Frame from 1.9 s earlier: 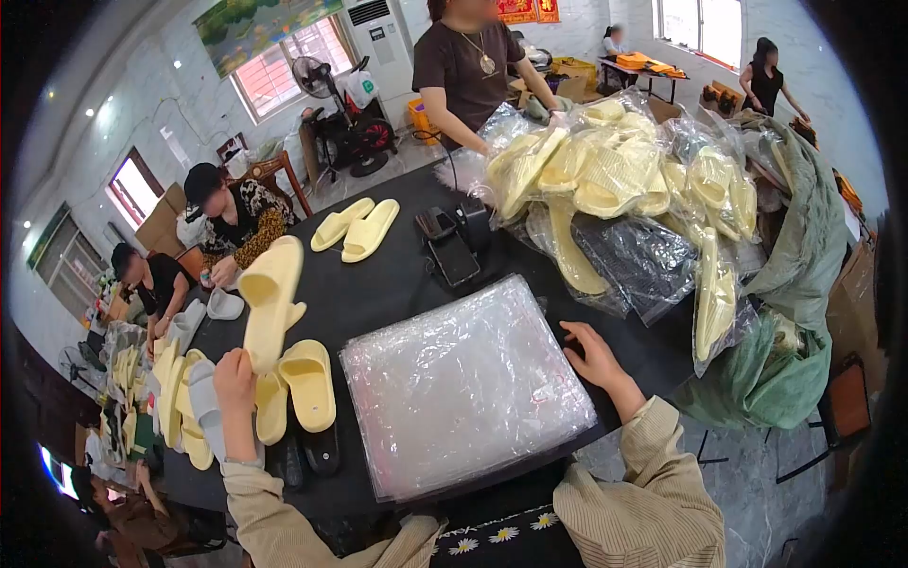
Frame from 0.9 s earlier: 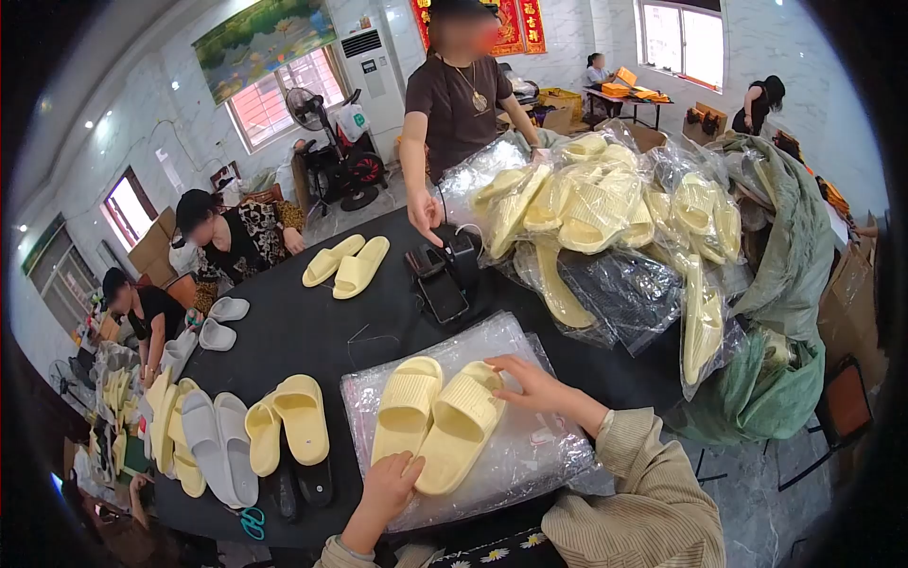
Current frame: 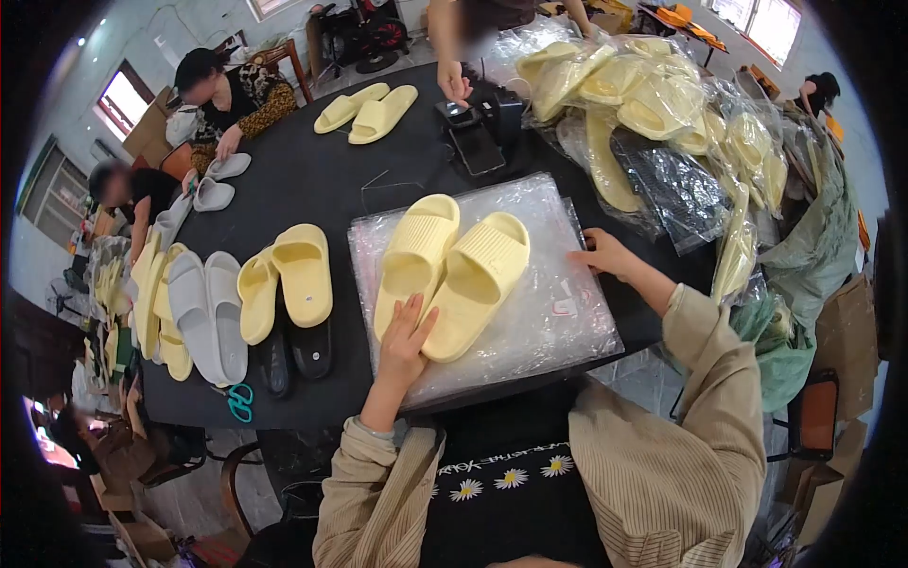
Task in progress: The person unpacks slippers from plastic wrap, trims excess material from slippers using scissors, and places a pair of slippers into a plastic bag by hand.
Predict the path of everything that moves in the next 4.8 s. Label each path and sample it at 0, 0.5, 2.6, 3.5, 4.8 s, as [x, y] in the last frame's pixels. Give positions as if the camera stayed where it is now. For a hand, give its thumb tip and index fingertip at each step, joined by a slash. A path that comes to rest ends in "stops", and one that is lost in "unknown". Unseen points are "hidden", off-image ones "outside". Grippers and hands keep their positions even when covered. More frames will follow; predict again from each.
pale yellow slipper: [414, 263] [406, 267] [400, 277] stops
pale yellow slipper: [475, 284] [466, 285] [457, 290] stops
stack of clear plastic bags: [490, 288] [489, 288] outside outside outside
right hand: [566, 254]/[576, 240] [552, 253]/[564, 245] outside outside outside

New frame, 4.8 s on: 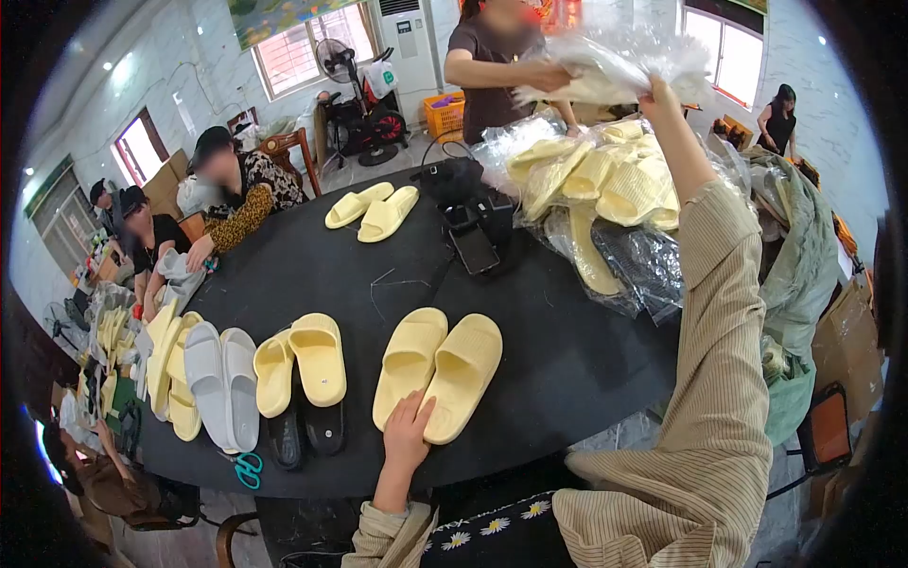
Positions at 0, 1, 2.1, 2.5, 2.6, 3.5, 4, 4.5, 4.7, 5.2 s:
pale yellow slipper: [409, 365] [413, 370] [417, 367] [421, 363] [421, 363] [402, 352] [412, 416] [416, 439] [407, 464] [204, 495]
pale yellow slipper: [461, 376] [471, 380] [475, 373] [473, 373] [473, 373] [503, 349] [497, 380] [479, 400] [453, 414] [173, 468]
stack of clear plastic bags: [617, 67] [500, 135] stops
left hand: [425, 424]/[433, 399] [447, 432]/[453, 402] [450, 425]/[455, 398] [412, 394]/[423, 367] [408, 353]/[408, 329] [374, 356]/[362, 342] [360, 395]/[342, 372] [374, 431]/[377, 417] [367, 472]/[370, 463] [221, 525]/[223, 513]
right hand: [644, 68]/[644, 68] [416, 287]/[415, 282] [656, 457]/[652, 459] [624, 430]/[610, 418] [593, 401]/[578, 380] [553, 350]/[557, 327] [548, 368]/[552, 337] [530, 386]/[531, 355] [511, 401]/[508, 363] [506, 406]/[501, 363]

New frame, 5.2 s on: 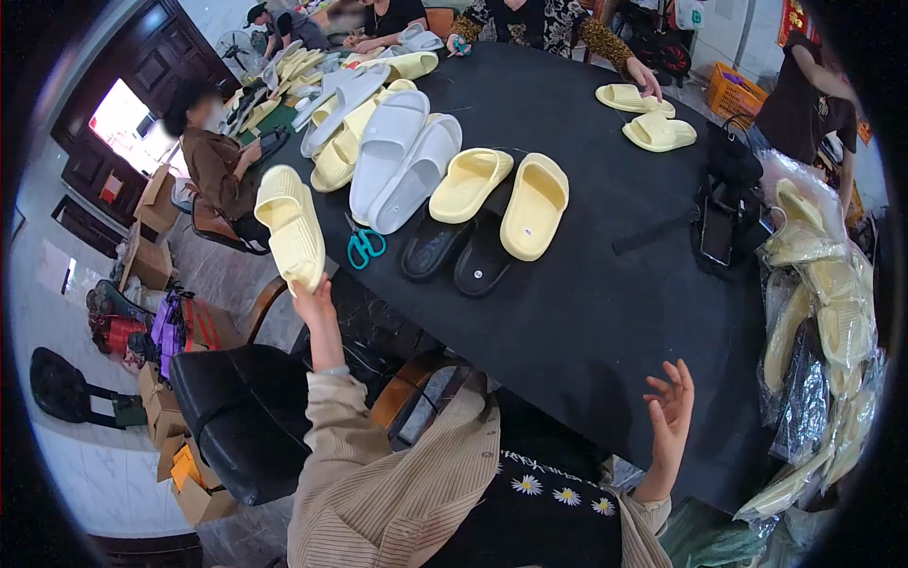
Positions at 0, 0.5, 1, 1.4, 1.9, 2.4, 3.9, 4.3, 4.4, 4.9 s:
pale yellow slipper: [297, 244] [297, 202] [306, 203] stops
pale yellow slipper: [284, 203] [285, 180] stops
pale yellow slipper: [470, 185] [470, 185] [470, 185] [471, 170] [553, 207] [578, 290] [580, 287] [583, 343] [565, 333] [357, 232]
pale yellow slipper with size sticker: [533, 206] [533, 206] [533, 206] [537, 206] [604, 286] [612, 362] [660, 388] [665, 383] [653, 381] [381, 148]
thin clear plastic strip: hidden hidden hidden hidden [661, 191] [694, 408] hidden hidden hidden hidden
left hand: [290, 279]/[301, 270] [302, 214]/[303, 217] [388, 202]/[377, 189] [528, 185]/[526, 153] [558, 258]/[597, 232] [568, 345]/[611, 328] [559, 220]/[561, 222] [532, 312]/[542, 299] [509, 299]/[522, 289] [336, 279]/[344, 266]
right hand: [654, 399]/[682, 360] [644, 406]/[672, 363] [625, 402]/[643, 361] [628, 419]/[647, 382] [659, 403]/[678, 369] [726, 446]/[717, 441] [709, 405]/[710, 395] [678, 400]/[687, 387] [661, 408]/[674, 391] [669, 411]/[694, 368]

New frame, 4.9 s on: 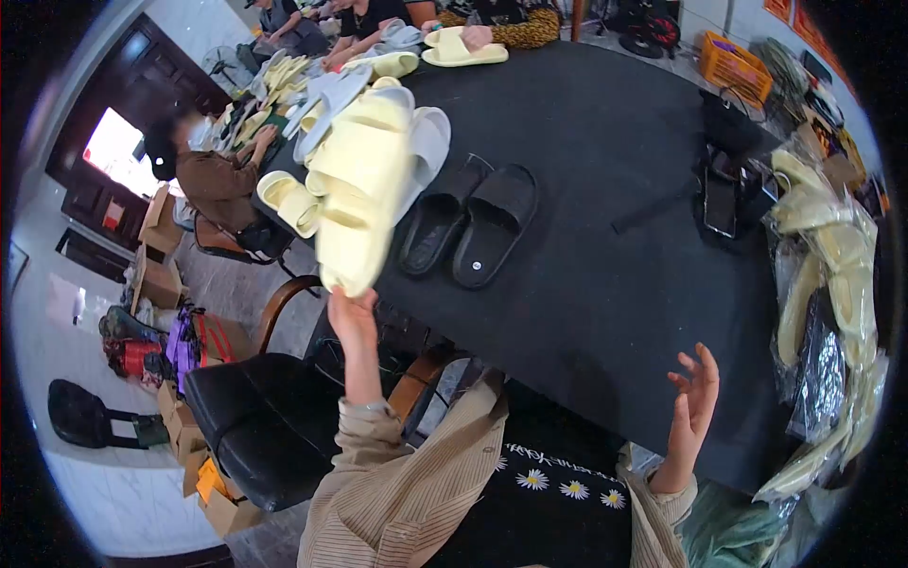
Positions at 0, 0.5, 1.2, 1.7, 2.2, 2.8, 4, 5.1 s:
pale yellow slipper: [352, 234] [286, 177] stops
pale yellow slipper with size sticker: [366, 149] [282, 153] stops
black slipper: [441, 217] [441, 217] [441, 217] [473, 244] [497, 248] [524, 236] [571, 317] [546, 287]
black slipper with size sticker: [495, 224] [495, 224] [496, 224] [536, 281] [524, 328] [511, 295] [610, 373] [647, 325]
thin clear plastic strip: [480, 159] [480, 159] [529, 185] [574, 212] [600, 284] hidden hidden hidden
left hand: [334, 283]/[341, 270] [282, 179]/[296, 172] [479, 207]/[493, 170] [529, 250]/[560, 230] [529, 303]/[560, 287] [500, 258]/[539, 223] [615, 337]/[623, 301] [498, 259]/[491, 248]
right hand: [678, 396]/[703, 349] [644, 398]/[667, 351] [653, 408]/[676, 368] [661, 400]/[679, 363] [616, 273]/[601, 257] [675, 487]/[670, 487] [625, 373]/[667, 315] [691, 353]/[719, 319]

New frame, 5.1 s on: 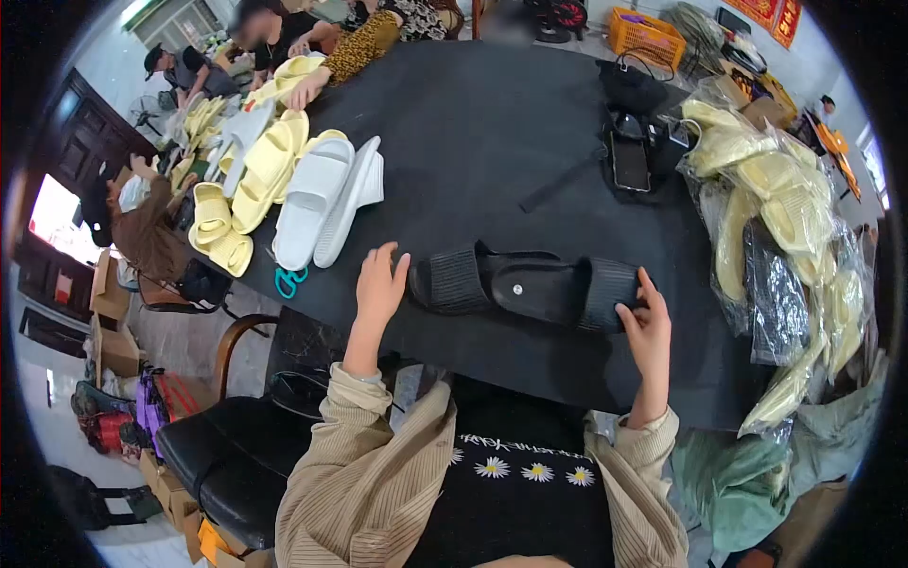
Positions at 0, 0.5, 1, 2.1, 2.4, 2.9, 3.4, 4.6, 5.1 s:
black slipper: [461, 277] [469, 288] [375, 248] [218, 184] stops
black slipper with size sticker: [567, 291] [545, 278] [444, 170] [206, 168] stops
light gray slipper: [312, 199] [312, 199] [312, 199] [312, 199] [312, 199] [307, 202] [281, 213] [262, 171] [251, 165]
light gray slipper: [352, 197] [352, 197] [352, 197] [352, 197] [348, 179] [351, 214] [334, 194] [310, 184] [329, 175]
left hand: [409, 260]/[403, 251] [427, 274]/[426, 265] [322, 296]/[324, 287] [361, 239]/[320, 195] [330, 226]/[323, 201] [324, 231]/[313, 215] [317, 198]/[310, 184] [297, 182]/[285, 186] [353, 211]/[326, 179]
right hand: [621, 308]/[642, 270] [569, 286]/[577, 242] [587, 295]/[606, 245] [583, 344]/[597, 300] [579, 348]/[592, 307] [578, 349]/[585, 311] [579, 348]/[584, 314] [570, 350]/[571, 325] [569, 351]/[571, 328]

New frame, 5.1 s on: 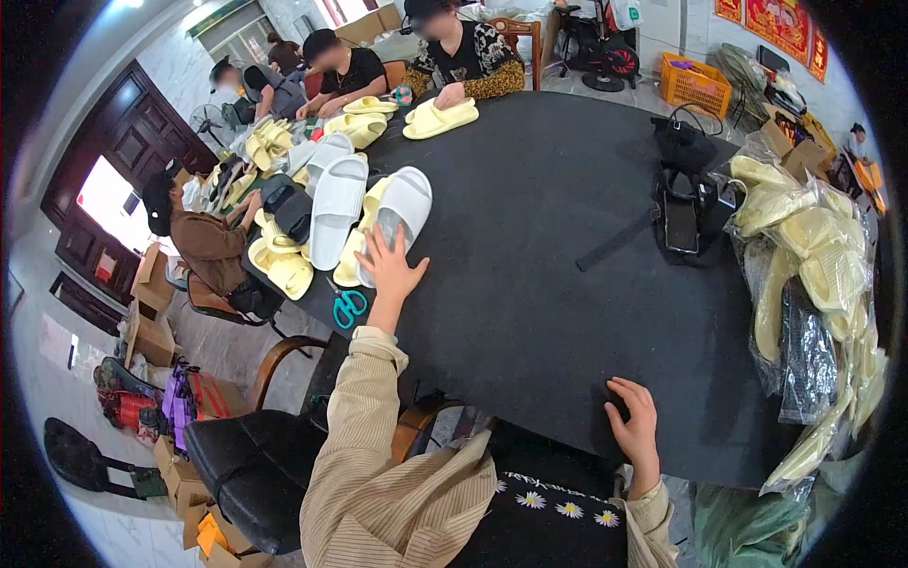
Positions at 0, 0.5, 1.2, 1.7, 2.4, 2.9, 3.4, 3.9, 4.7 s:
light gray slipper: [399, 219] [386, 210] [361, 197] [370, 202] [376, 215] stops
left hand: [418, 255]/[394, 221] [382, 255]/[378, 216] [360, 240]/[354, 203] [375, 238]/[359, 208] [585, 283]/[589, 222] [634, 527]/[682, 458] outside/[689, 538] [755, 517]/[766, 508] [720, 562]/outside
right hand: [610, 406]/[614, 385] [610, 404]/[613, 383] [610, 400]/[611, 384] [611, 400]/[611, 384] [738, 422]/[793, 368] [778, 419]/[842, 331] unknown

